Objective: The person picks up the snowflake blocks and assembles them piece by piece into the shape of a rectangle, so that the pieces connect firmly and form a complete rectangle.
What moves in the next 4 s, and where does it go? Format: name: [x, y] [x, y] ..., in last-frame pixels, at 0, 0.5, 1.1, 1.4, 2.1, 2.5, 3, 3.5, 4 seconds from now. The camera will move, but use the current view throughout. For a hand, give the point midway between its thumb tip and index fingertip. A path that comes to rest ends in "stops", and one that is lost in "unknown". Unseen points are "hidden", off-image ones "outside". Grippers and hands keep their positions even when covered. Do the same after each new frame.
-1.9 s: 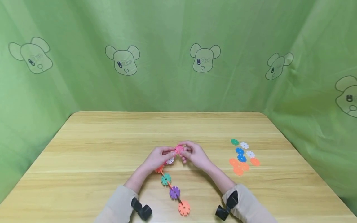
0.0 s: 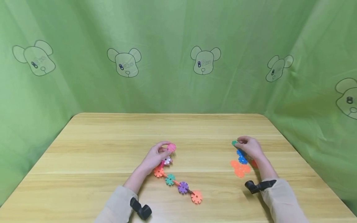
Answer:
multicolored snowflake block assembly: [170, 179] [172, 179] [176, 176] [176, 176] [177, 176] [179, 175] stops
green snowflake block: [235, 143] [236, 143] [226, 139] [213, 139] [186, 146] [180, 146] stops
right hand: [244, 140] [244, 141] [236, 137] [223, 138] [196, 146] [190, 146] [188, 148] stops

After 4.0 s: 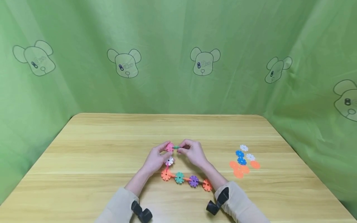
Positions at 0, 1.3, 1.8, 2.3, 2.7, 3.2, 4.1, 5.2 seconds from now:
white snowflake block: [244, 148] [244, 148] [244, 148] [244, 148] [243, 147] [244, 147] [218, 144] [185, 148]
right hand: [186, 149] [207, 145] [239, 139] [254, 143] [251, 146] [252, 145] [226, 142] [194, 147]

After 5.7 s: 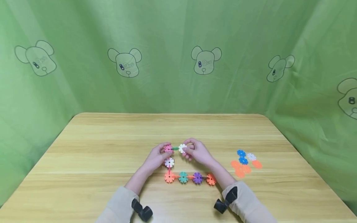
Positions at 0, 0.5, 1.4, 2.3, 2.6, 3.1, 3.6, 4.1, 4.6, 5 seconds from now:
multicolored snowflake block assembly: [184, 177] [184, 178] [183, 177] [185, 178] [184, 179] [180, 182] stops
white snowflake block: [182, 149] [182, 148] [181, 150] [180, 150] [177, 152] stops
left hand: [180, 147] [180, 146] [180, 147] [180, 148] [182, 150] stops
right hand: [191, 146] [191, 147] [191, 148] [190, 148] [188, 150] [187, 152] [200, 147] [231, 143] [250, 145] [249, 152]

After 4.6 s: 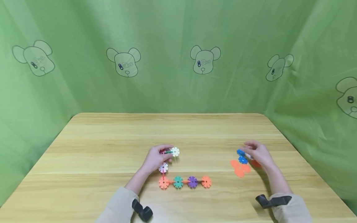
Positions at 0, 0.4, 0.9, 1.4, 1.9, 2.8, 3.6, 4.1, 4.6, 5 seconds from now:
blue snowflake block: [240, 152] [241, 152] [241, 151] [223, 148] [198, 146] [183, 150] stops
right hand: [250, 144] [248, 151] [249, 150] [231, 145] [208, 146] [192, 150] [190, 151] [190, 152] [190, 151] [200, 148]

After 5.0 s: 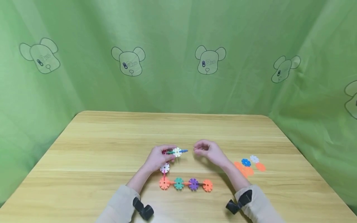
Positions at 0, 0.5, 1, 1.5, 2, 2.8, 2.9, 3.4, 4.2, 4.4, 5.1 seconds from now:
orange snowflake block: [238, 165] [238, 165] [238, 165] [231, 161] [208, 152] [193, 150] [191, 151] [191, 151] [191, 152] [189, 152] [185, 154]
right hand: [203, 149] [236, 150] [244, 164] [238, 159] [216, 151] [200, 148] [199, 149] [199, 150] [198, 150] [197, 150] [195, 152]

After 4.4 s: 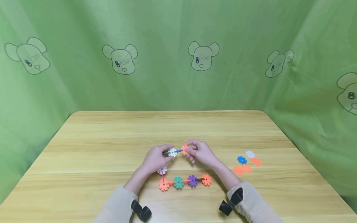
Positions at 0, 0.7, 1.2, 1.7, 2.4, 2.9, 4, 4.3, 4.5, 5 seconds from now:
blue snowflake block: [178, 151] [175, 153] [171, 152] [170, 151] stops
orange snowflake block: [185, 150] [181, 152] [178, 150] [177, 149] [177, 149] [177, 150] [177, 150] stops
orange snowflake block: [238, 170] [238, 170] [238, 170] [238, 170] [237, 168] [221, 153] [185, 147] [183, 148] stops
right hand: [193, 148] [190, 150] [209, 148] [239, 157] [242, 168] [227, 153] [193, 147] [192, 148] stops

